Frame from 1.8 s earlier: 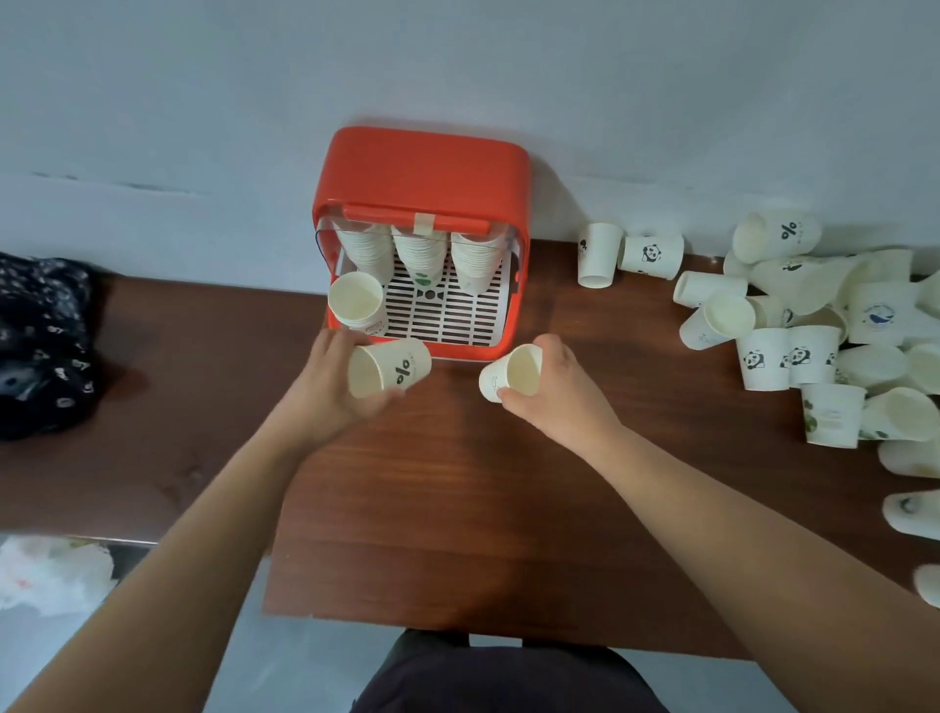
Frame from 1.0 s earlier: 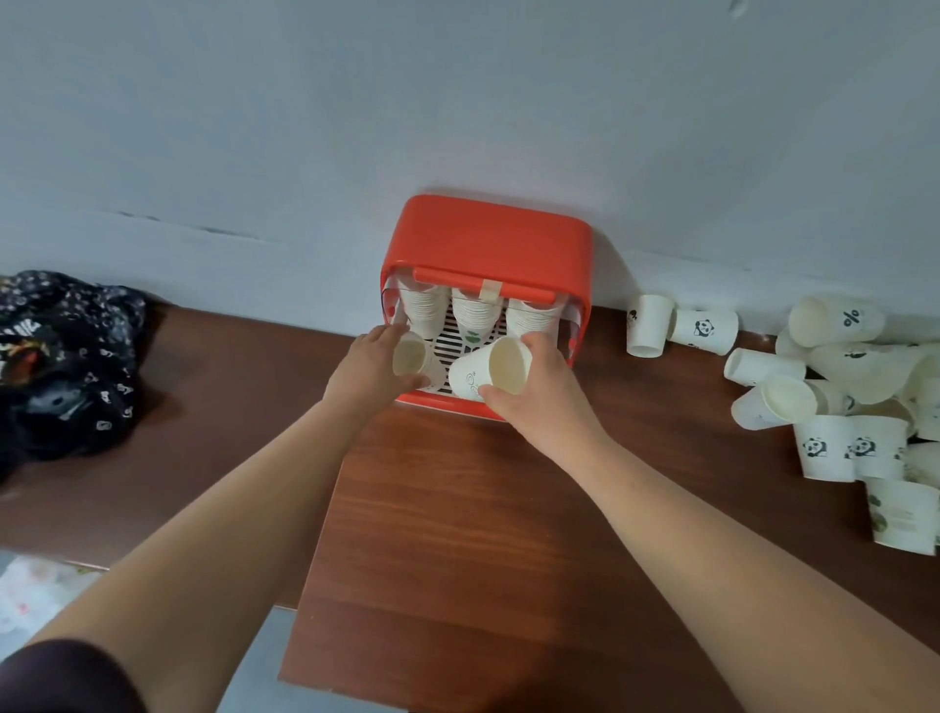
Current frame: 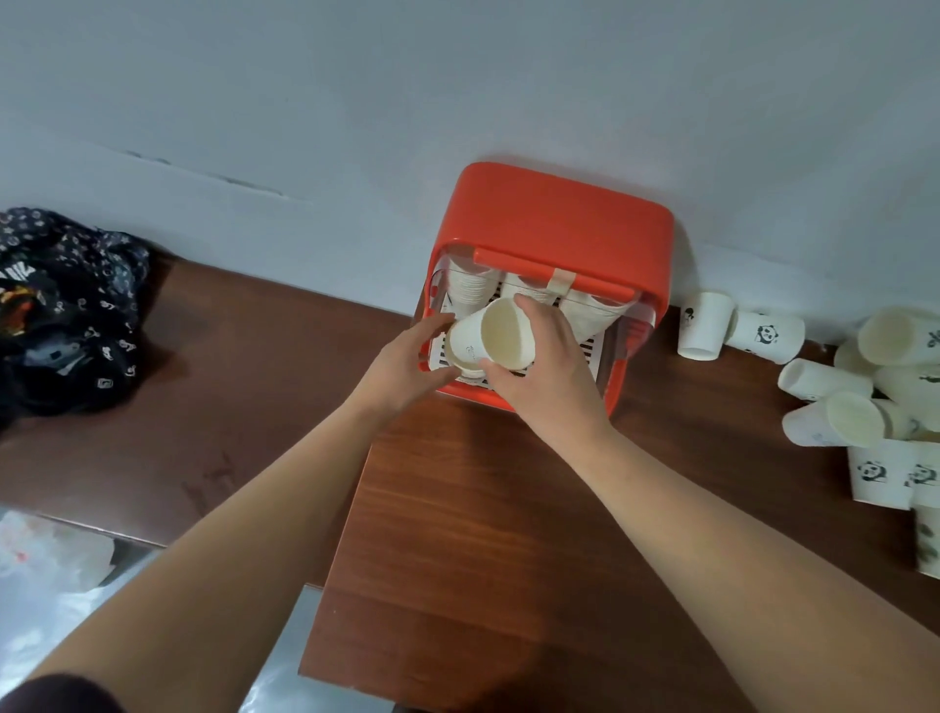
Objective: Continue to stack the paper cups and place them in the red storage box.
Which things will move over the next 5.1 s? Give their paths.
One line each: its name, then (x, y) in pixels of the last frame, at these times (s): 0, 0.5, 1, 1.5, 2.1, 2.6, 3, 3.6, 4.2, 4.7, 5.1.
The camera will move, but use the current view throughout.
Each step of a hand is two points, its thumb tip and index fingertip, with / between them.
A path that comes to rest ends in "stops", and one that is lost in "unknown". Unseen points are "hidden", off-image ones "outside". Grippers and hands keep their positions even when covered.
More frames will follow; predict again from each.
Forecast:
white paper cup with faint print: (492, 337) (464, 347) (456, 341) (456, 341) (456, 341) (456, 341) (456, 341) (456, 341) hidden hidden hidden
white paper cup with small dark print: (705, 325) (705, 325) (705, 325) (705, 325) (707, 322) (720, 378) (645, 427) (428, 314) (459, 344) hidden hidden
paper cup with panda print: (767, 334) (767, 334) (767, 334) (767, 334) (757, 333) (770, 354) (707, 408) (572, 357) (519, 325) (467, 335) (458, 336)
left hand: (461, 373)/(454, 314) (442, 357)/(447, 321) (439, 354)/(424, 325) (692, 443)/(686, 417) (721, 343)/(672, 318) (735, 412)/(694, 329) (671, 462)/(622, 378) (453, 341)/(401, 271) (461, 374)/(445, 304) (442, 341)/(444, 322) (443, 352)/(437, 313)
right hand: (486, 364)/(515, 300) (459, 375)/(471, 311) (482, 378)/(506, 336) (810, 406)/(822, 382) (779, 361)/(786, 333) (781, 385)/(798, 344) (715, 437)/(735, 387) (568, 385)/(605, 344) (511, 351)/(552, 292) (461, 372)/(478, 309) (444, 366)/(472, 317)

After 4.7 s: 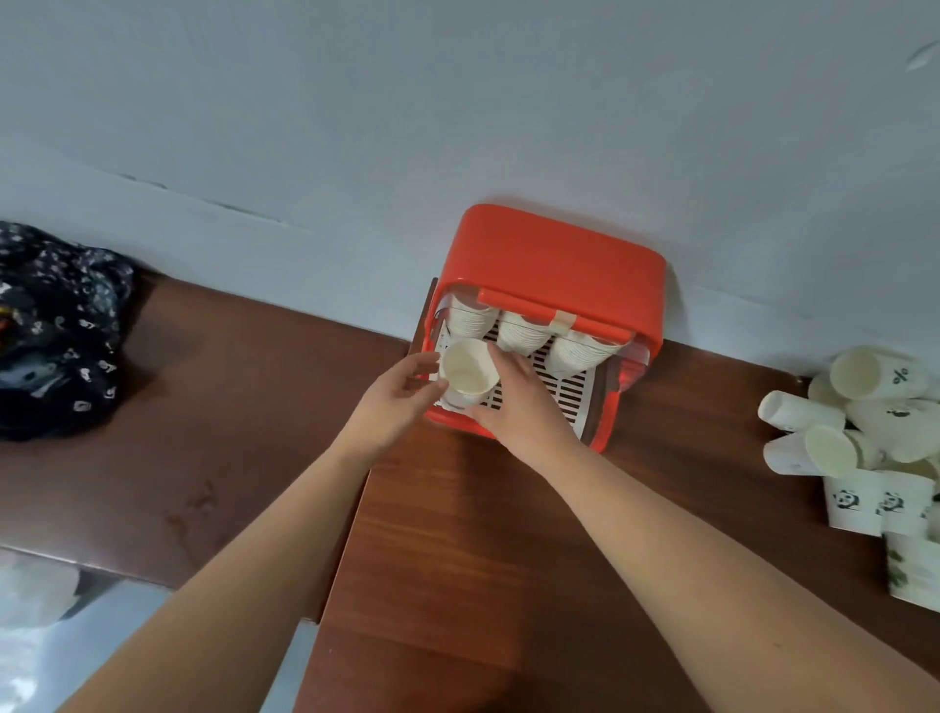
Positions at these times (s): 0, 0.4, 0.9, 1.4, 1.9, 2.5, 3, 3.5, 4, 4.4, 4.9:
white paper cup with pale print: (809, 451) (809, 451) (809, 451) (809, 451) (806, 457) (736, 432) (497, 366) (460, 377) (447, 388) hidden hidden
paper cup with panda print: (853, 500) (853, 500) (853, 500) (853, 500) (833, 488) (795, 444) (649, 388) (536, 368) (468, 353) (460, 372) (456, 375)
left hand: (447, 377)/(447, 357) (446, 387)/(440, 347) (512, 453)/(512, 440) (838, 481)/(815, 427) (826, 488)/(802, 425) (762, 449)/(739, 402) (522, 373)/(506, 328) (474, 412)/(452, 324) (448, 365)/(446, 325) (433, 384)/(441, 344) (519, 457)/(529, 433)
right hand: (464, 407)/(480, 345) (447, 400)/(474, 352) (656, 465)/(676, 423) (929, 522)/outside (861, 489)/(884, 477) (826, 454)/(835, 395) (663, 401)/(681, 336) (532, 388)/(560, 318) (454, 381)/(482, 319) (451, 398)/(474, 344) (625, 468)/(635, 432)

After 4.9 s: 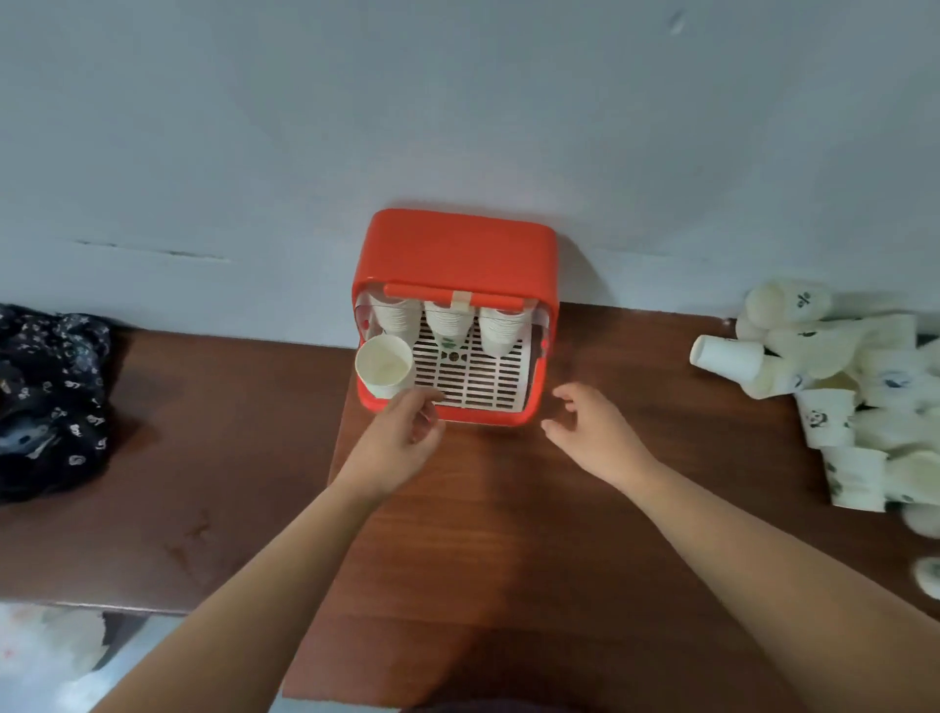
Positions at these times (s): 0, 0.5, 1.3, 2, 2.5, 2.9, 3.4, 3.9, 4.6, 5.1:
small white paper cup: (727, 357) (727, 357) (715, 370) (554, 362) (376, 337) (381, 342) (366, 356) (371, 371) hidden hidden
white paper cup with dark logo: (814, 348) (814, 348) (789, 355) (668, 387) (518, 388) (481, 368) (405, 333) (389, 337) (387, 359) (384, 356)
left hand: (439, 426)/(446, 404) (722, 378)/(720, 353) (727, 392)/(706, 354) (578, 399)/(543, 336) (408, 355)/(346, 304) (403, 362)/(360, 310) (368, 366)/(363, 339) (354, 367)/(359, 343) (358, 358)/(368, 339) (341, 388)/(346, 380)
right hand: (542, 422)/(552, 389) (840, 416)/(858, 384) (791, 376)/(827, 341) (687, 393)/(691, 341) (534, 398)/(534, 343) (485, 376)/(506, 322) (392, 353)/(416, 299) (375, 359)/(389, 299) (376, 386)/(394, 332) (414, 386)/(435, 345)

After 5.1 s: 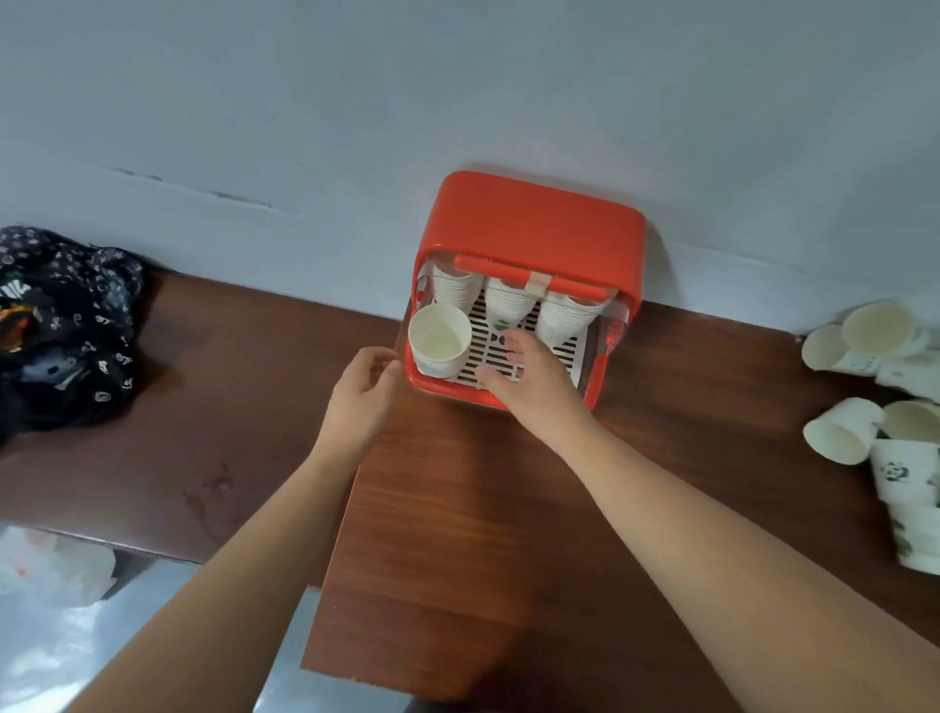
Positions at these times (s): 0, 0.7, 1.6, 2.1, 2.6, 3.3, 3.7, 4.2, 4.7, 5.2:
paper cup with green leaf print: (916, 537) (916, 537) (909, 542) (911, 570) (845, 559) (442, 354) (433, 324) (441, 338) (434, 335) (434, 335)
paper cup with blue logo: outside outside outside outside outside (614, 421) (555, 387) (539, 370) (531, 371) (541, 373)
left hand: (399, 361)/(402, 353) (907, 541)/(885, 520) (935, 563)/(897, 538) outside/(921, 537) outside/(886, 535) (489, 383)/(419, 324) (452, 353)/(420, 292) (452, 352)/(441, 321) (512, 374)/(514, 354) (540, 394)/(523, 345)
right hand: (476, 369)/(500, 327) outside outside outside outside (614, 439)/(635, 380) (553, 397)/(573, 351) (536, 381)/(557, 335) (525, 401)/(531, 349) (539, 400)/(549, 351)

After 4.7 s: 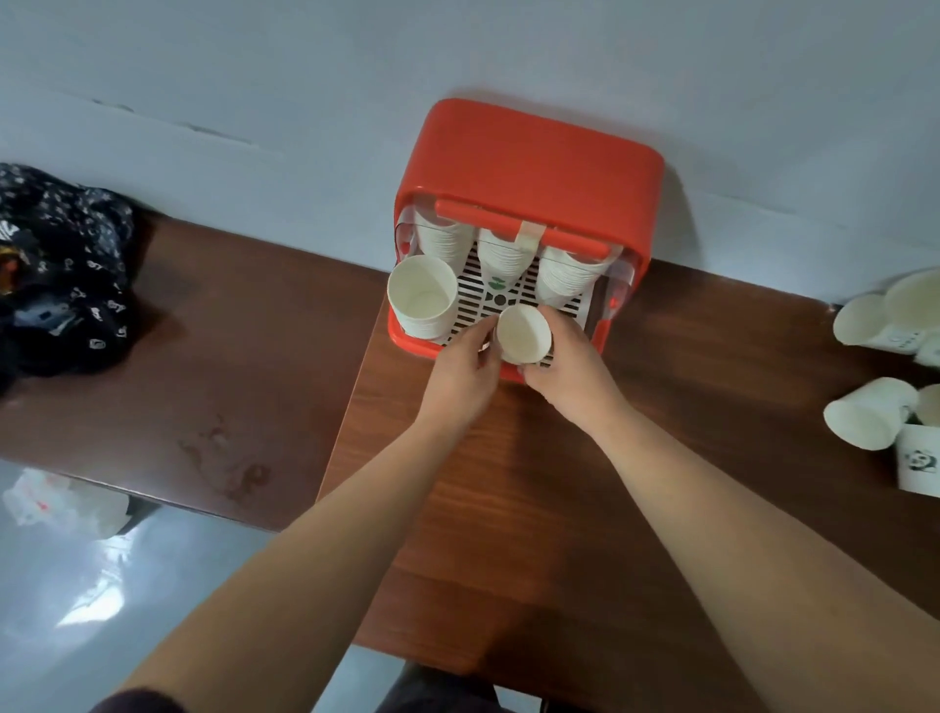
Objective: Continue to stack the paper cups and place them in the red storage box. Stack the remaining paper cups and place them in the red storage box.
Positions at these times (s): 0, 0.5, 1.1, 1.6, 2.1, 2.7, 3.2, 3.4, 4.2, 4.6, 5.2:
paper cup with blue logo: (869, 413) (869, 413) (869, 413) (878, 412) (804, 406) (548, 332) (547, 339) hidden hidden hidden hidden
paper cup with panda print: (919, 459) (919, 459) (919, 459) (916, 445) (839, 448) (693, 370) (625, 342) (590, 323) (544, 340) stops
left hand: (500, 338)/(505, 316) (531, 361)/(517, 306) (705, 416)/(710, 391) (914, 418)/(845, 380) (841, 430)/(781, 381) (579, 350)/(533, 287) (559, 375)/(553, 297) (538, 325)/(528, 295) (524, 355)/(528, 306) (550, 408)/(546, 382) outside
right hand: (514, 368)/(524, 311) (530, 367)/(545, 313) (826, 438)/(844, 409) outside (871, 454)/(905, 432) (722, 380)/(753, 317) (632, 356)/(662, 306) (586, 355)/(624, 299) (544, 373)/(566, 316) (690, 436)/(720, 395) outside

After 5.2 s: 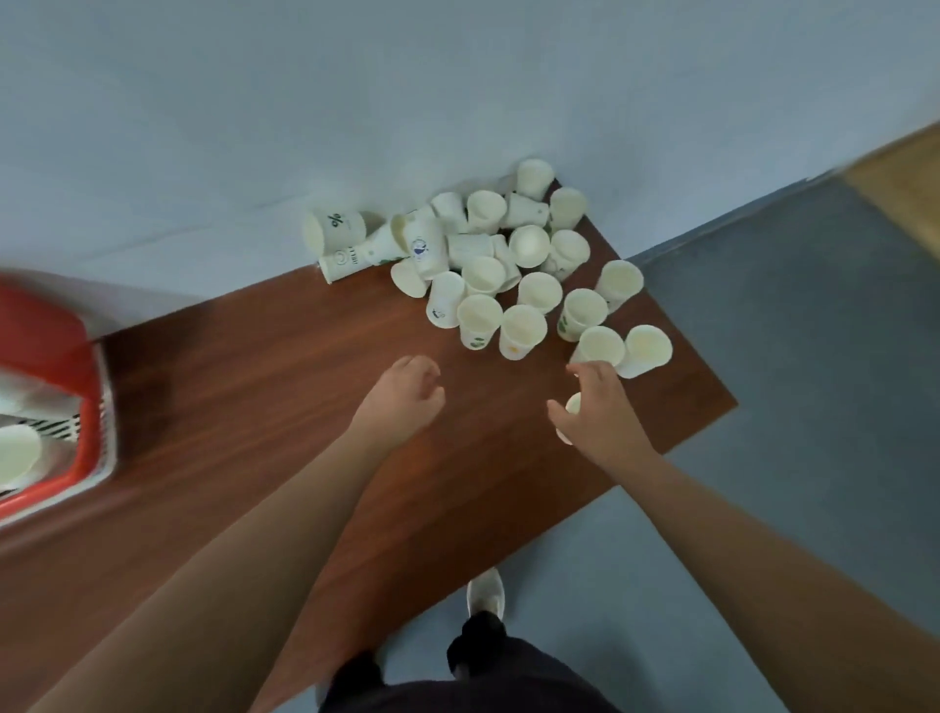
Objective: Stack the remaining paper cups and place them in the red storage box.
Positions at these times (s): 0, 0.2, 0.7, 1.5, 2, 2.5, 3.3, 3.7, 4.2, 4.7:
white paper cup with faint orange print: (521, 331) (521, 331) (522, 329) (194, 392) outside (20, 452) hidden hidden hidden hidden
plain white paper cup: (570, 416) (585, 415) (569, 400) (341, 357) (87, 418) (24, 417) (15, 450) stops
left hand: (440, 389)/(437, 375) (522, 383)/(516, 359) (539, 346)/(513, 307) (206, 401)/(151, 366) outside (6, 476)/outside outside outside (261, 330)/(242, 310) (341, 218)/(298, 229)
right hand: (550, 407)/(569, 375) (568, 434)/(603, 387) (564, 417)/(589, 372) (329, 380)/(348, 312) (55, 450)/(78, 369) outside/(16, 370) outside/(3, 420) (108, 444)/(137, 388) (372, 313)/(387, 279) (404, 240)/(432, 207)

